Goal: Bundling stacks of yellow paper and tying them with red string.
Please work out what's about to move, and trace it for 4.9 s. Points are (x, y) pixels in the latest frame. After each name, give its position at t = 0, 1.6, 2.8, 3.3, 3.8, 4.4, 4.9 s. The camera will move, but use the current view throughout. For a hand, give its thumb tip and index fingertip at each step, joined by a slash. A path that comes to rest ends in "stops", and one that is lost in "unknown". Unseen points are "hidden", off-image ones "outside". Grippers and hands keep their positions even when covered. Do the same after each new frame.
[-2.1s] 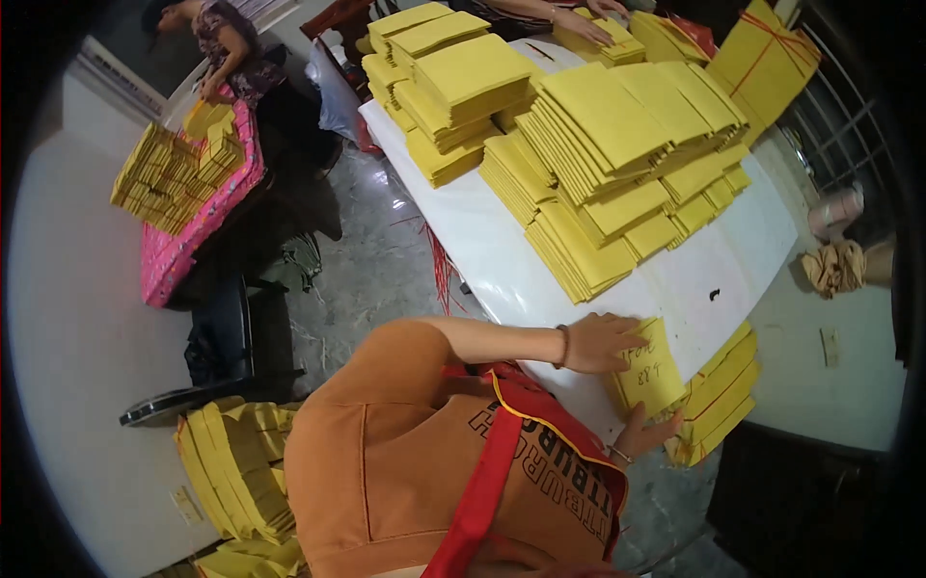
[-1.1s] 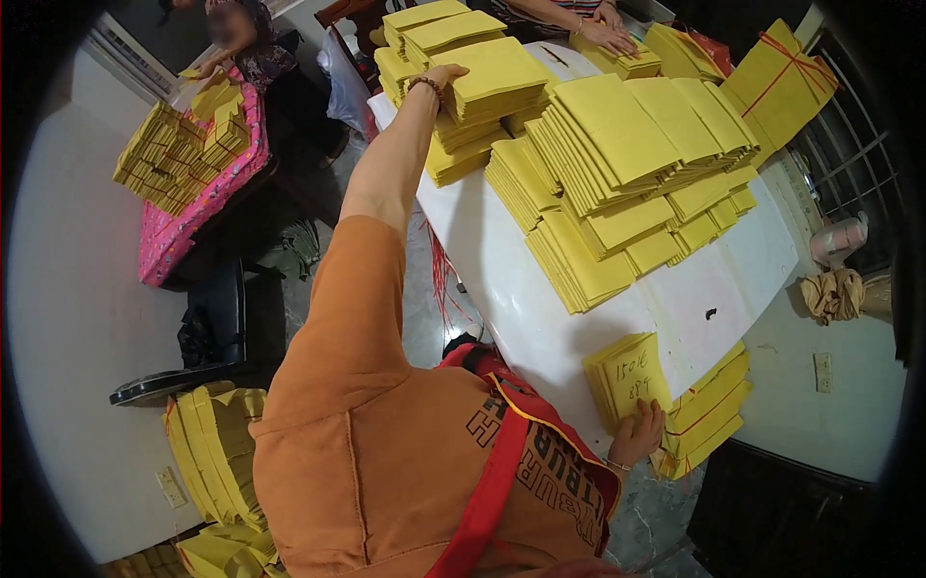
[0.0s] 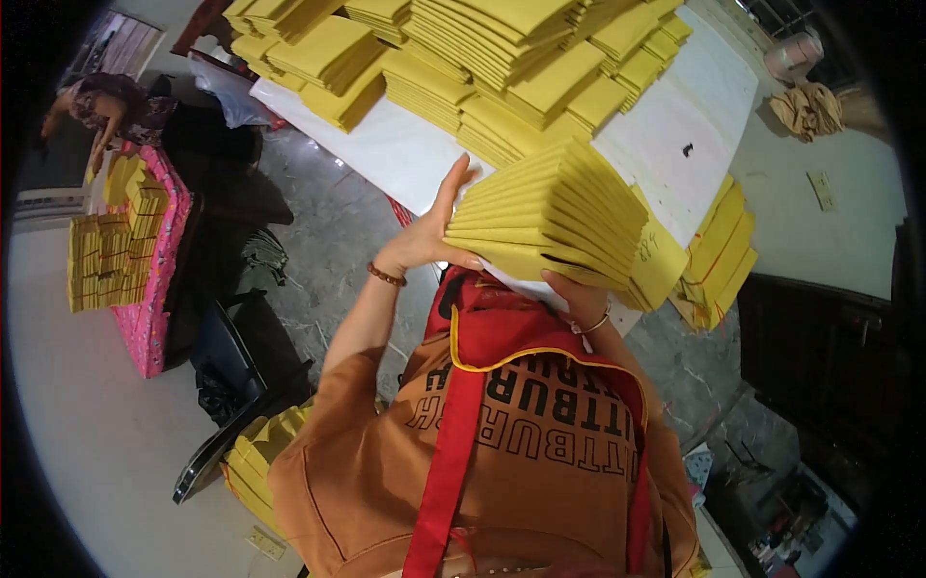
plain stack of yellow paper: (550, 217) (710, 214) (663, 239) (661, 239) (659, 239) (653, 236) (650, 232)
red string: hidden (595, 327) (595, 327) (595, 327) (595, 327) (595, 327) (625, 346)
left hand: (483, 258)/(467, 155) (658, 178)/(673, 183) (654, 210)/(645, 206) (653, 209)/(647, 212) (652, 211)/(643, 212) (601, 272)/(603, 249) (613, 340)/(607, 335)
right hand: (547, 274)/(553, 241) (738, 236)/(713, 211) (699, 276)/(685, 260) (694, 277)/(682, 263) (691, 276)/(680, 261) (668, 274)/(671, 256) (670, 273)/(673, 253)

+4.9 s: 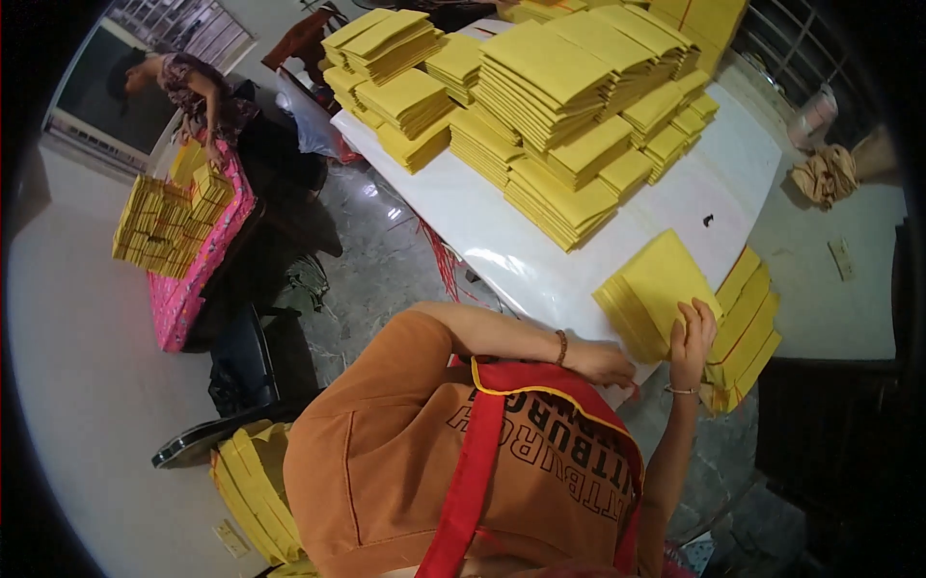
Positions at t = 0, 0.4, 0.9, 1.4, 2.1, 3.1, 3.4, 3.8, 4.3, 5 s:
plain stack of yellow paper: (663, 289) (663, 289) (663, 289) (663, 289) (663, 289) (660, 293) (656, 302) (668, 330) (640, 370) (634, 453)
yellow paper stack with handwriting: (628, 324) (628, 324) (628, 324) (628, 324) (628, 324) (636, 334) (626, 336) (620, 328) (664, 306) (664, 385)
red string: (632, 394) (706, 318) (760, 298) (708, 282) (687, 278) (665, 295) (662, 303) (661, 338) (584, 341) (612, 347)
left hand: (622, 390)/(617, 385) (677, 311)/(679, 306) (683, 297)/(672, 297) (684, 287)/(676, 289) (658, 314)/(659, 318) (608, 337)/(609, 331) (610, 330)/(606, 322) (615, 308)/(617, 295) (600, 305)/(628, 294) (618, 331)/(648, 343)
right hand: (681, 328)/(684, 308) (722, 319)/(701, 302) (850, 272)/(852, 268) (713, 292)/(676, 296) (697, 248)/(686, 250) (684, 264)/(680, 279) (675, 281)/(663, 285) (689, 331)/(673, 327) (675, 373)/(662, 361) (674, 315)/(664, 352)

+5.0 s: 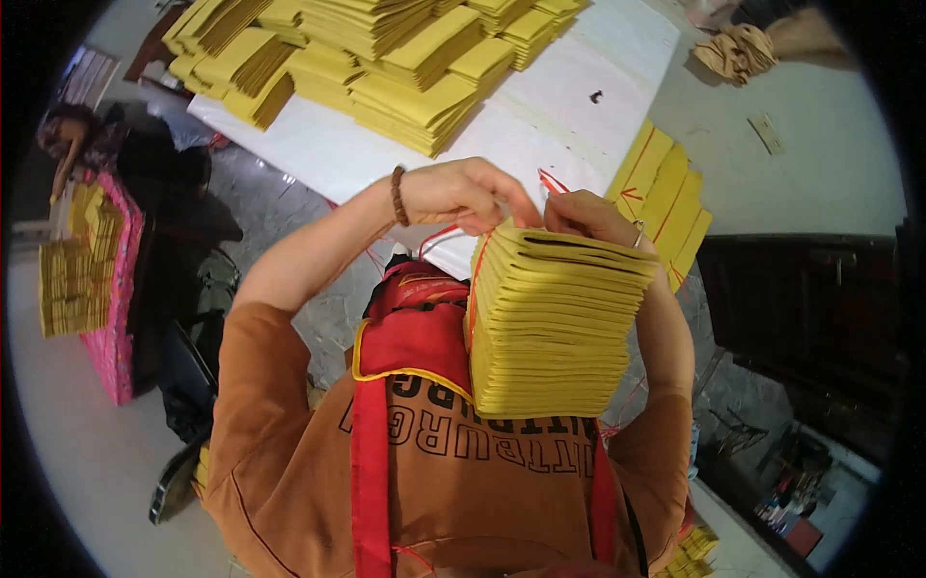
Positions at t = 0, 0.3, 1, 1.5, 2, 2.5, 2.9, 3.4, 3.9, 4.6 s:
plain stack of yellow paper: (553, 361) (544, 361) (546, 357) (530, 357) (536, 342) (517, 262) (481, 180) (528, 172) stops
yellow paper stack with handwriting: (561, 275) (545, 269) (558, 266) (551, 265) (555, 219) (566, 196) (527, 229) (507, 217) stops
red string: (485, 243) (494, 220) (509, 219) (464, 259) (368, 172) (508, 285) (461, 165) (523, 165) (530, 172) (530, 183)
left hand: (488, 222)/(530, 228) (570, 150)/(607, 157) (560, 176)/(568, 168) (511, 191)/(525, 190) (637, 344)/(658, 304) (546, 231)/(546, 195) (443, 126)/(446, 143) (480, 121)/(469, 123) (489, 129)/(485, 110) (588, 157)/(607, 149)
right hand: (557, 192)/(559, 237) (527, 204)/(538, 240) (556, 199)/(537, 210) (594, 245)/(562, 224) (582, 238)/(551, 221) (561, 242)/(529, 234) (579, 224)/(566, 211) (657, 256)/(639, 249) (529, 129)/(514, 143) (516, 154)/(514, 150)

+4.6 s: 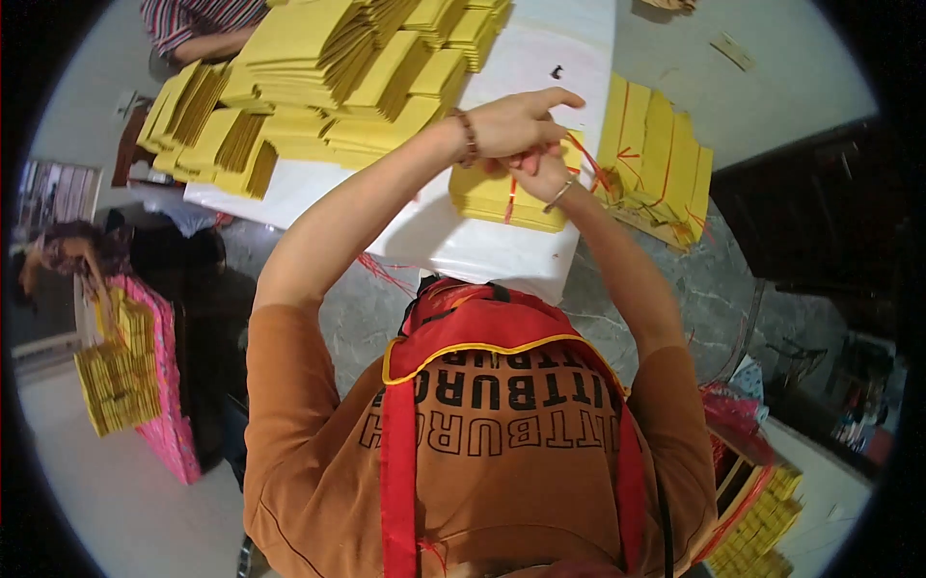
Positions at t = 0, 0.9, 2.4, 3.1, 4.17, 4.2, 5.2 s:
red string: (515, 176) (509, 161) (513, 155) (508, 160) (495, 152) stops
left hand: (558, 135)/(574, 121) (453, 171)/(474, 154) (491, 135)/(492, 132) (471, 147)/(464, 149) (471, 150)/(474, 145) (468, 154)/(470, 149) (488, 140)/(496, 138)
right hand: (494, 153)/(493, 150) (512, 156)/(507, 148) (511, 151)/(524, 151) (486, 164)/(484, 164) (498, 150)/(498, 150) (498, 148)/(497, 149) (504, 135)/(498, 131)

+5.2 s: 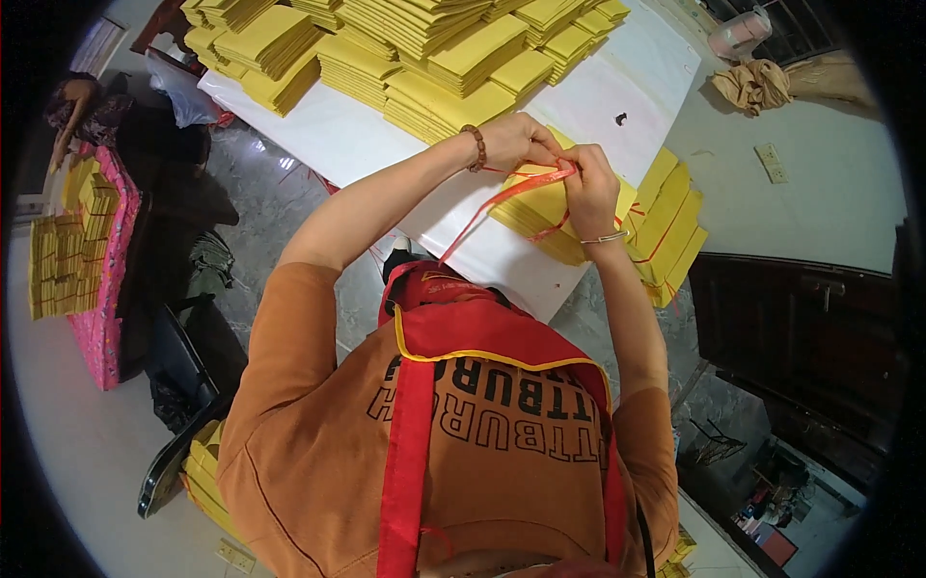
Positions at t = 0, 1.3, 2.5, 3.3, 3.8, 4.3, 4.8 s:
left hand: (550, 158)/(557, 159) (562, 147)/(566, 153) (533, 131)/(541, 131) (396, 171)/(406, 168) (335, 119)/(348, 118) outside outside
right hand: (571, 162)/(568, 156) (567, 164)/(570, 160) (553, 222)/(547, 211) (558, 206)/(567, 187) (572, 201)/(589, 189) (566, 196)/(573, 178) (557, 224)/(584, 212)

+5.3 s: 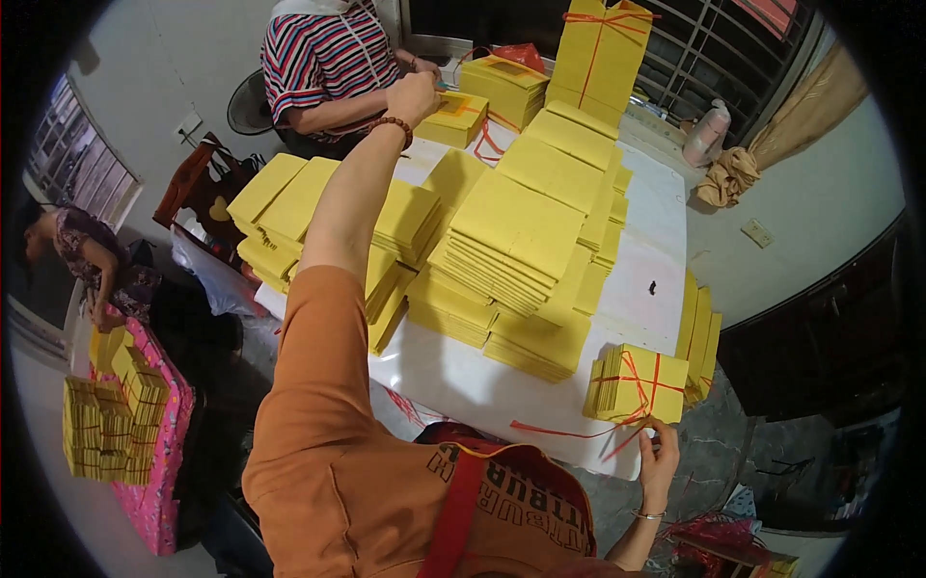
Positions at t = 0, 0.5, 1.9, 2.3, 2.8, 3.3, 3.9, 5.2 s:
teal-handled scissors: hidden (429, 43) (659, 358) (657, 415) (602, 394) (602, 413) (601, 435) (595, 424)
left hand: (436, 92)/(431, 86) (382, 63)/(381, 45) (688, 352)/(677, 352) (653, 427)/(673, 382) (600, 408)/(605, 367) (596, 432)/(601, 401) (589, 454)/(607, 429) (584, 446)/(599, 425)
right hand: (644, 434)/(655, 421) (660, 418)/(667, 406) (665, 386)/(640, 375) (646, 413)/(632, 416) (639, 397)/(647, 398) (644, 401)/(650, 400) (638, 412)/(644, 406) (663, 422)/(653, 419)

